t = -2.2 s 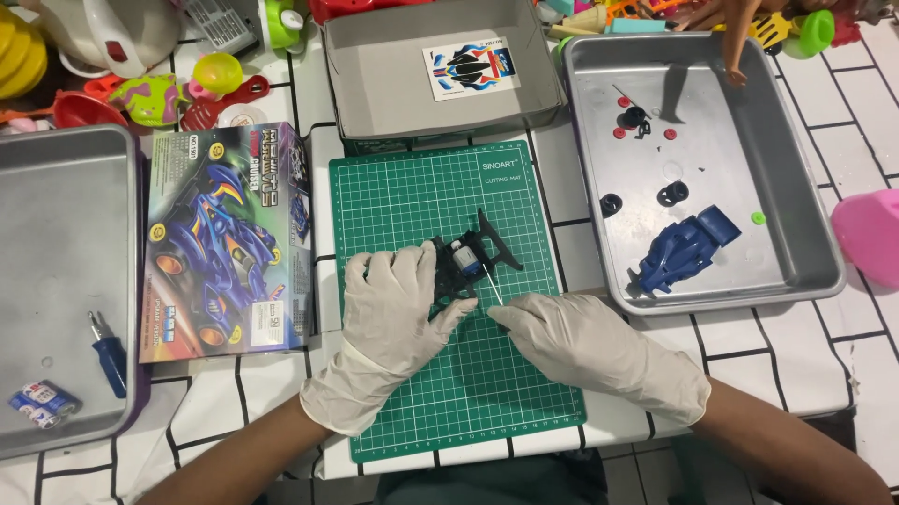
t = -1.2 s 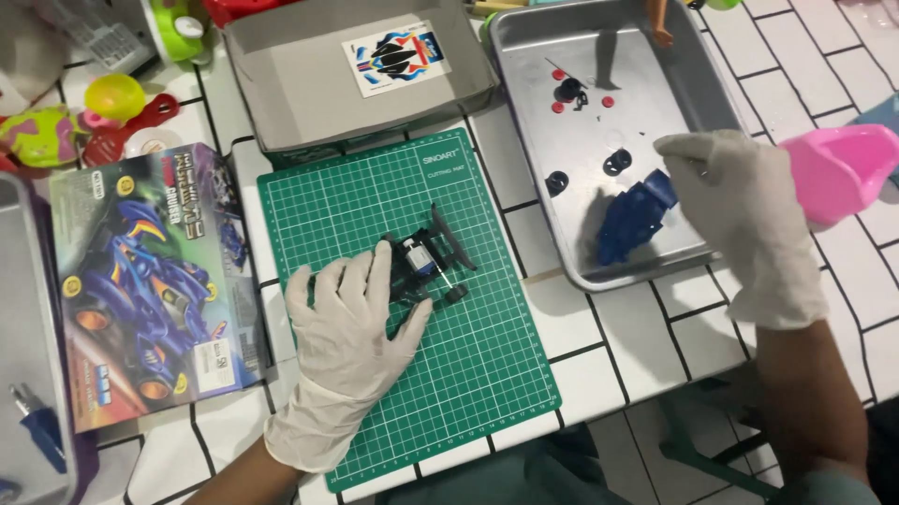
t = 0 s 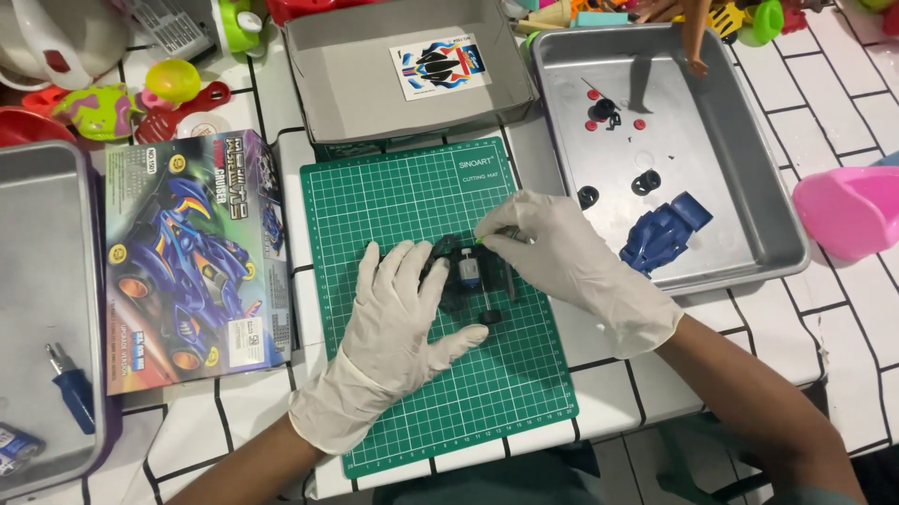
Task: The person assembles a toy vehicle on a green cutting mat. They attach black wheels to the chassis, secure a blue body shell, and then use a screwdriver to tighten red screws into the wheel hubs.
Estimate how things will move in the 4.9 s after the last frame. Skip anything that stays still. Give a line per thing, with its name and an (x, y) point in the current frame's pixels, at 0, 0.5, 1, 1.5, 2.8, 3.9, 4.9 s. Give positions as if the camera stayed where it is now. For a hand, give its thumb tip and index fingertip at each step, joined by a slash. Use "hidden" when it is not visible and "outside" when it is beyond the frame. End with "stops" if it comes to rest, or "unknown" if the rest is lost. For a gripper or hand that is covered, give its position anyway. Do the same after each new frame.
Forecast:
black toy car chassis: (452, 274) (453, 279) (452, 277) (448, 297) (445, 299) (455, 300) (471, 307)
black wheel with metal axle: (490, 317) (490, 317) (490, 317) (498, 301) (515, 301) hidden hidden
small green gear: (479, 238) (474, 245) (468, 251) (469, 256) (459, 257) (468, 267) (488, 286)
black wheel: (646, 182) (646, 182) (646, 182) (646, 182) (646, 182) (646, 182) (493, 265)
left hand: (485, 334)/(440, 267) (489, 322)/(438, 266) (488, 320)/(440, 267) (454, 261)/(462, 244) (470, 324)/(458, 254) (503, 347)/(438, 250) (482, 325)/(477, 271)
right hand: (487, 239)/(478, 234) (476, 251)/(468, 252) (486, 251)/(472, 231) (509, 328)/(495, 299) (510, 315)/(516, 283) (615, 224)/(608, 241) (498, 268)/(493, 257)

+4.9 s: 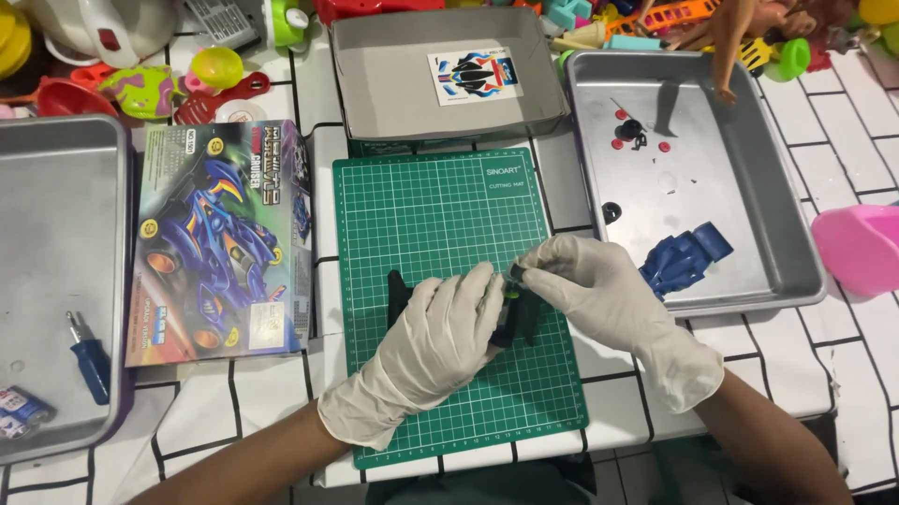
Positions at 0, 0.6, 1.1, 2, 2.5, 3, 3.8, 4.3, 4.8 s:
black toy car chassis: (492, 314) (497, 316) (499, 316) (474, 315) (485, 321) (483, 322) (484, 324) (483, 314) (482, 299)
black wheel with metal axle: hidden hidden hidden (496, 347) (503, 346) (510, 344) (512, 346) (509, 332) (506, 318)
small green gear: (511, 295) (514, 297) (511, 297) (498, 293) (506, 297) (506, 295) (508, 296) (501, 289) (493, 271)
black wheel: (518, 274) (513, 279) (509, 279) (499, 278) (506, 286) (500, 286) (501, 287) (497, 274) (490, 257)
left hand: (500, 333)/(502, 278) (496, 323)/(505, 277) (505, 326)/(505, 283) (491, 363)/(491, 268) (480, 357)/(505, 272) (486, 346)/(494, 267) (494, 350)/(493, 265) (494, 342)/(487, 257) (501, 331)/(470, 254)
right hand: (523, 277)/(519, 266) (520, 277)/(509, 268) (517, 279)/(507, 268) (504, 369)/(484, 248) (502, 350)/(489, 250) (502, 339)/(485, 258) (504, 336)/(486, 262) (504, 346)/(487, 241) (686, 137)/(659, 131)

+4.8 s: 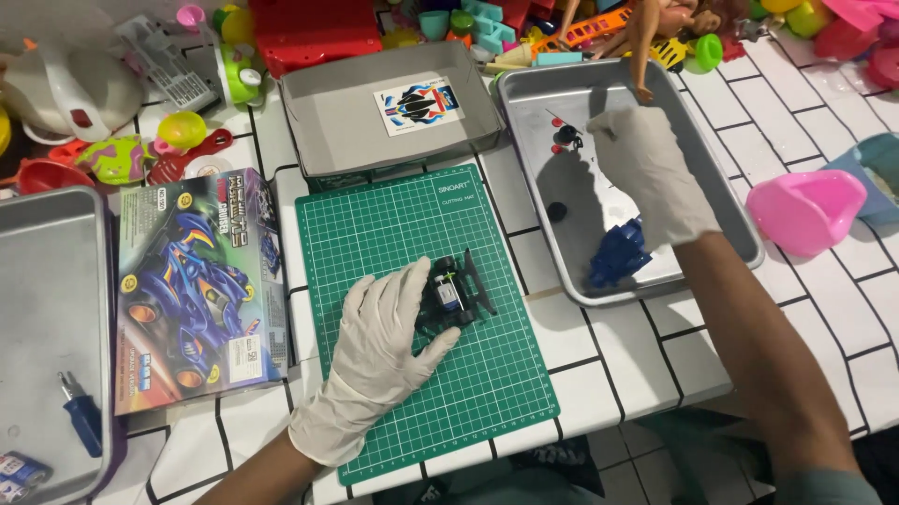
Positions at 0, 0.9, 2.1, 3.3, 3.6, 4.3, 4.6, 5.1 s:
black toy car chassis: (434, 300) (432, 300) (412, 284) (412, 284) (412, 284) (412, 284) (412, 284) (419, 303)
black wheel: (556, 212) (556, 212) (420, 290) (434, 304) (436, 305) (461, 312) (484, 280) (520, 229)
thin metal axle: (552, 114) hidden (456, 301) (447, 313) (447, 312) (464, 336) (472, 347) (489, 252)
left hand: (461, 329)/(422, 262) (458, 326)/(426, 262) (426, 293)/(416, 283) (434, 306)/(422, 295) (429, 310)/(418, 295) (439, 302)/(440, 288) (448, 312)/(454, 289) (414, 326)/(347, 318)
right hand: (610, 132)/(587, 130) (588, 180)/(563, 176) (466, 318)/(450, 292) (472, 331)/(455, 326) (469, 320)/(450, 320) (458, 332)/(438, 293) (441, 327)/(447, 294) (496, 249)/(502, 206)

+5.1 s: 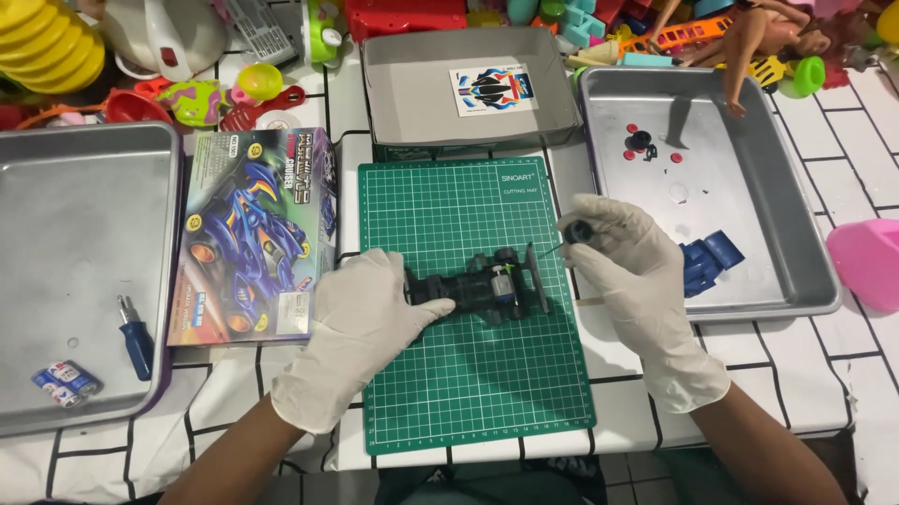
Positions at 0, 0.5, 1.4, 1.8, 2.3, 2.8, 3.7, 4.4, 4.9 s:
black toy car chassis: (466, 290) (490, 311) (457, 306) (459, 302) (467, 301) (468, 305) (485, 296) (477, 290) (474, 293)
black wheel with metal axle: (493, 318) (545, 340) (469, 360) (479, 350) (479, 354) (479, 362) hidden hidden hidden
small green gear: (507, 269) (531, 344) (456, 354) (463, 343) (463, 350) (467, 357) hidden hidden hidden
black wheel: (506, 257) (493, 364) hidden hidden hidden hidden hidden hidden hidden
black wheel: (577, 233) (572, 248) (538, 271) (524, 280) (519, 282) (519, 284) (518, 296) (514, 320) hidden
thin metal axle: (552, 250) (529, 244) (504, 277) (501, 273) (497, 277) (491, 276) hidden hidden hidden
black wheel: (638, 140) (638, 140) (638, 140) (638, 140) (638, 140) (638, 140) (638, 140) (638, 140) (656, 134)
left hand: (457, 312)/(392, 293) (471, 295)/(484, 228) (476, 274)/(472, 230) (479, 279)/(490, 262) (493, 282)/(500, 282) (486, 284)/(498, 281) (478, 305)/(495, 293) (506, 331)/(450, 259) (490, 334)/(458, 258)
right hand: (561, 248)/(575, 205) (563, 268)/(565, 227) (526, 301)/(511, 275) (516, 291)/(526, 258) (512, 293)/(524, 263) (508, 301)/(523, 271) (520, 310)/(533, 286) (509, 311)/(513, 326) (635, 146)/(637, 126)

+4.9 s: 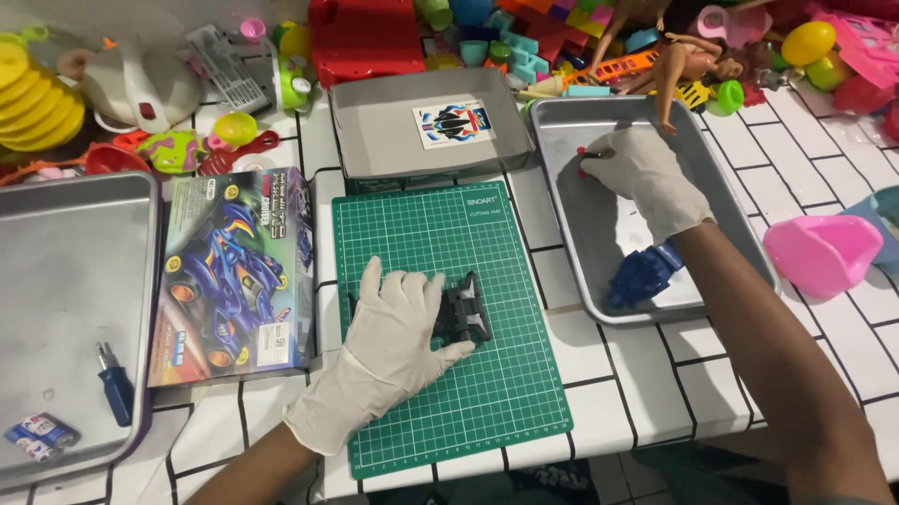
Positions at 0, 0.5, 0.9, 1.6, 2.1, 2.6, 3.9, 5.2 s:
black toy car chassis: (452, 311) (463, 317) (469, 322) (472, 326) (470, 327) (446, 312) (500, 327) (459, 327)
black wheel: (604, 154) (509, 232) (504, 246) (470, 286) (467, 289) (461, 279) (485, 278) (435, 287)
blue car body shell: (645, 274) (645, 274) (645, 274) (645, 274) (645, 274) (645, 274) (652, 269) (475, 310)
left hand: (471, 349)/(435, 280) (470, 347)/(449, 288) (474, 346)/(457, 296) (472, 338)/(466, 291) (474, 346)/(463, 294) (457, 368)/(423, 256) (486, 374)/(486, 303) (456, 370)/(441, 267)
right hand: (587, 166)/(587, 148) (514, 237)/(503, 218) (507, 250)/(497, 233) (472, 286)/(466, 279) (470, 291)/(464, 279) (463, 359)/(461, 259) (685, 282)/(649, 227) (518, 328)/(495, 295)

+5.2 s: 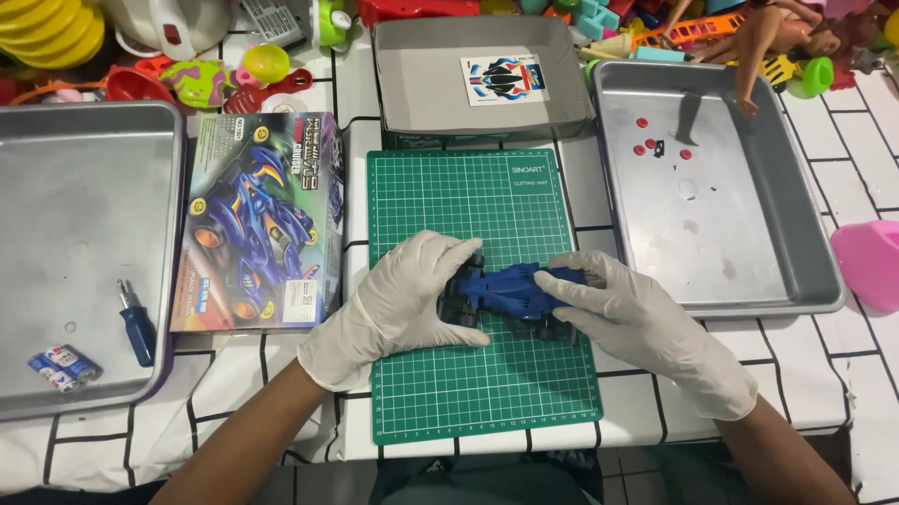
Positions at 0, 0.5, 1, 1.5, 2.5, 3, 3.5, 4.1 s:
black toy car chassis: (494, 306) (495, 310) (505, 290) (514, 291) (484, 329) (482, 331) (483, 330) (480, 305)
blue car body shell: (514, 290) (513, 294) (519, 277) (512, 320) (489, 362) (488, 365) (487, 366) (484, 345)
left hand: (485, 350)/(482, 240) (491, 342)/(507, 261) (493, 333)/(506, 247) (502, 322)/(452, 225) (491, 312)/(490, 294) (489, 317)/(482, 294) (501, 313)/(481, 309) (512, 326)/(464, 316)
right hand: (557, 314)/(535, 275) (549, 327)/(528, 278) (556, 277)/(564, 279) (533, 348)/(556, 295) (496, 337)/(498, 322) (497, 344)/(497, 332) (495, 344)/(495, 333) (691, 141)/(671, 144)

